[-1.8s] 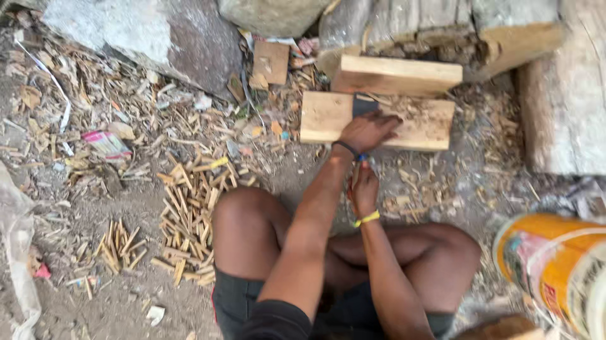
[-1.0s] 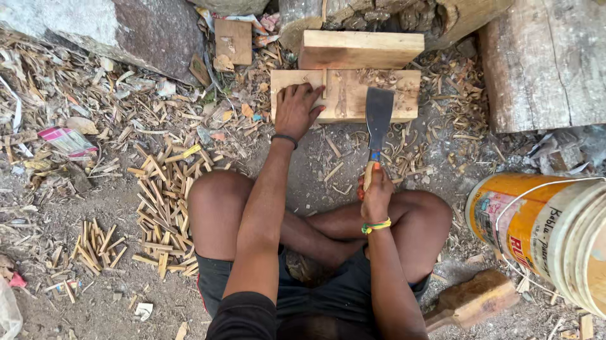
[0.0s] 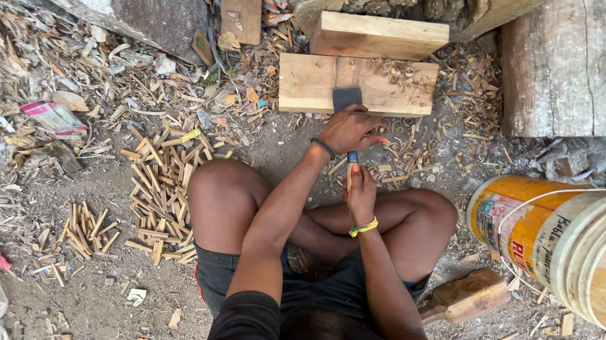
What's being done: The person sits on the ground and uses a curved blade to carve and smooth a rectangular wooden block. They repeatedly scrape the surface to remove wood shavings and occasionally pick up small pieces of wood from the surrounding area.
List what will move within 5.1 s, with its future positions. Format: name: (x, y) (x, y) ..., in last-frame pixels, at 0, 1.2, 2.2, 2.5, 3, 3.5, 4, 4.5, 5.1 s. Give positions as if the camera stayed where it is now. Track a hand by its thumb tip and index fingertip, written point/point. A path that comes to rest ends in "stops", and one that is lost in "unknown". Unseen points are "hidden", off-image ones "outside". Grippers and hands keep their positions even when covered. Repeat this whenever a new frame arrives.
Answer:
wide chisel blade with wooden handle: (351, 140) (346, 111) (397, 134) (381, 137) (363, 141) (351, 138) (344, 134) (345, 123) (353, 105)
left hand: (385, 142)/(382, 125) (369, 98)/(377, 86) (332, 98)/(328, 73) (334, 98)/(332, 80) (357, 98)/(343, 66) (386, 137)/(378, 128) (380, 130)/(370, 120) (379, 114)/(372, 98) (393, 97)/(388, 77)
right hand: (356, 166)/(348, 174) (346, 139)/(339, 151) (394, 161)/(380, 166) (382, 164)/(370, 171) (367, 166)/(358, 175) (357, 163)/(349, 173) (352, 161)/(344, 171) (345, 149)/(339, 162) (360, 132)/(349, 144)

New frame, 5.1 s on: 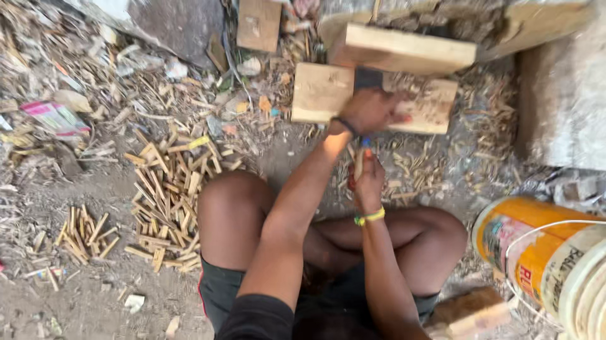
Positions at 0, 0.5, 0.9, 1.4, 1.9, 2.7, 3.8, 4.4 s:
wide chisel blade with wooden handle: (366, 125) (372, 161) (370, 158) (368, 156) (364, 154) (360, 136) (409, 156) (375, 149)
small wooden stick: (353, 82) (353, 82) (353, 82) (353, 82) (353, 82) (353, 82) (351, 74) (354, 66)
left hand: (409, 122)/(405, 99) (411, 161)/(403, 151) (407, 152)/(397, 145) (404, 149)/(394, 143) (397, 147)/(392, 141) (393, 130)/(384, 122) (352, 110)/(351, 90) (385, 122)/(380, 89)
right hand: (372, 153)/(358, 164) (377, 190)/(368, 197) (375, 186)/(366, 193) (374, 184)/(365, 194) (369, 184)/(360, 196) (358, 162)/(350, 175) (404, 182)/(390, 188) (376, 178)/(367, 185)

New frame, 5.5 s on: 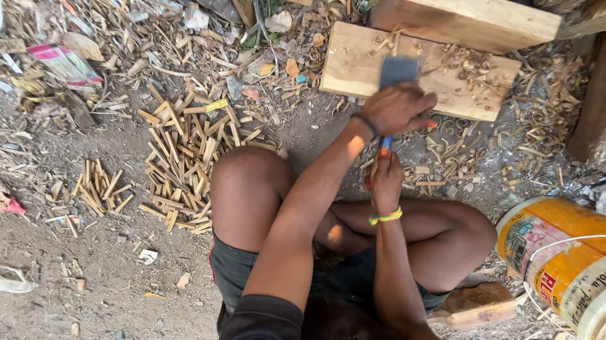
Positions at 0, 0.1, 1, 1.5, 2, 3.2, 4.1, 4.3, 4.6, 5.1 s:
wide chisel blade with wooden handle: (390, 121) (393, 114) (491, 165) (492, 170) (440, 255) (431, 298) (415, 279) (424, 290) (433, 292) (445, 257)
small wooden stick: (396, 44) (396, 44) (396, 44) (414, 88) (320, 146) (128, 220) hidden hidden hidden hidden
small wooden stick: hidden hidden hidden hidden hidden hidden (185, 131) (178, 145) (199, 160) (401, 122)
left hand: (433, 125)/(421, 109) (438, 120)/(429, 100) (410, 101)/(402, 68) (422, 119)/(422, 110) (311, 214)/(315, 198) (149, 222)/(131, 222) (192, 140)/(186, 140) (179, 150)/(176, 145) (201, 171)/(195, 166) (396, 137)/(385, 130)
right hand: (386, 151)/(376, 163) (389, 140)/(379, 154) (475, 189)/(450, 190) (470, 204)/(448, 203) (426, 279)/(409, 272) (411, 325)/(400, 313) (396, 304)/(386, 296) (406, 313)/(395, 306) (412, 314)/(401, 306) (424, 279)/(415, 276)

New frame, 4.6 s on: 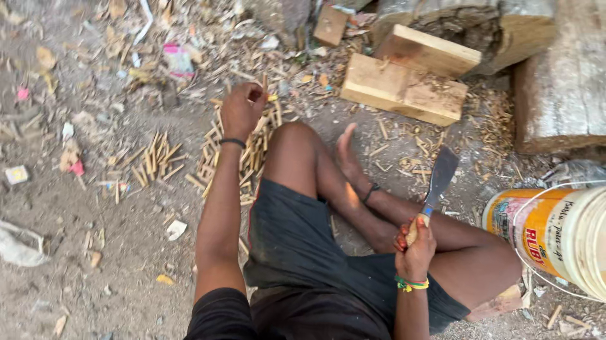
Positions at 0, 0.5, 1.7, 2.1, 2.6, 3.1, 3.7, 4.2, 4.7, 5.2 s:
wide chisel blade with wooden handle: (434, 195) (437, 183) (385, 114) (383, 114) (381, 113) (383, 101) (391, 114) (385, 123) (382, 118) (383, 117)
small wooden stick: (265, 87) (385, 87) (379, 59) stops
left hand: (264, 97)/(260, 94) (384, 99)/(376, 97) (414, 107)/(414, 90) (414, 111)/(409, 108) (411, 108)/(400, 110) (413, 98)/(404, 101) (421, 107)/(410, 109) (411, 112)/(402, 115) (408, 106)/(397, 110) (409, 106)/(398, 110)
right hand: (423, 220)/(413, 221) (426, 201)/(419, 206) (388, 140)/(379, 147) (389, 137)/(379, 147) (383, 135)/(374, 144) (386, 122)/(376, 131) (392, 132)/(382, 140) (388, 145)/(380, 153) (387, 138)/(377, 146) (388, 138)/(378, 146)

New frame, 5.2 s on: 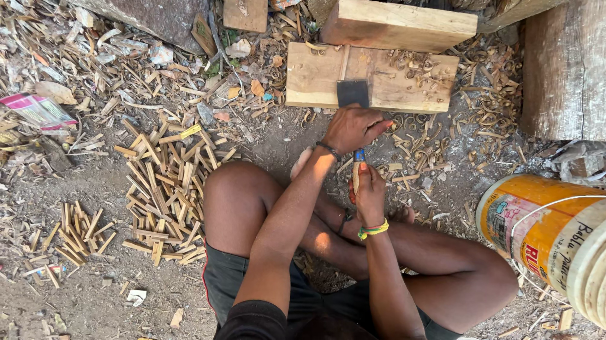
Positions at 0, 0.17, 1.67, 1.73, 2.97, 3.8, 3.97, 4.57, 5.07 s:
wide chisel blade with wooden handle: (357, 137) (355, 138) (354, 116) (353, 115) (397, 158) (390, 156) (386, 156) (368, 152) (361, 148)
small wooden stick: (345, 62) (345, 62) (345, 62) (345, 62) (356, 74) (352, 72) (353, 66) stops
left hand: (391, 126)/(376, 126) (389, 127)/(374, 127) (386, 100)/(375, 100) (387, 98)/(377, 97) (360, 99)/(361, 79) (360, 95)/(356, 55) (388, 119)/(381, 76) (406, 155)/(404, 135) (400, 145)/(393, 124)
right hand: (364, 165)/(353, 174) (361, 166)/(351, 176) (356, 141)/(345, 151) (356, 140)/(345, 149) (383, 184)/(380, 189) (388, 185)/(380, 191) (385, 183)/(375, 189) (377, 181)/(364, 189) (364, 178)/(354, 187)

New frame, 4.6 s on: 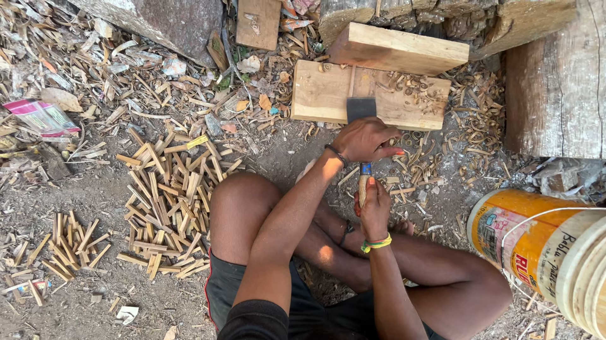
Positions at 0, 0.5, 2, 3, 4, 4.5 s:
wide chisel blade with wooden handle: (365, 151) (359, 148) (386, 131) (370, 136) (362, 138) (359, 130)
left hand: (401, 154)/(398, 135) (395, 144)/(388, 125) (412, 134)/(405, 127) (404, 131)/(390, 131) (398, 127)/(380, 128) (398, 122)/(380, 124)
right hand: (373, 180)/(361, 188) (360, 177)/(351, 186) (391, 156)/(376, 166) (377, 167)/(367, 175) (363, 164)/(355, 175) (360, 160)/(351, 170)

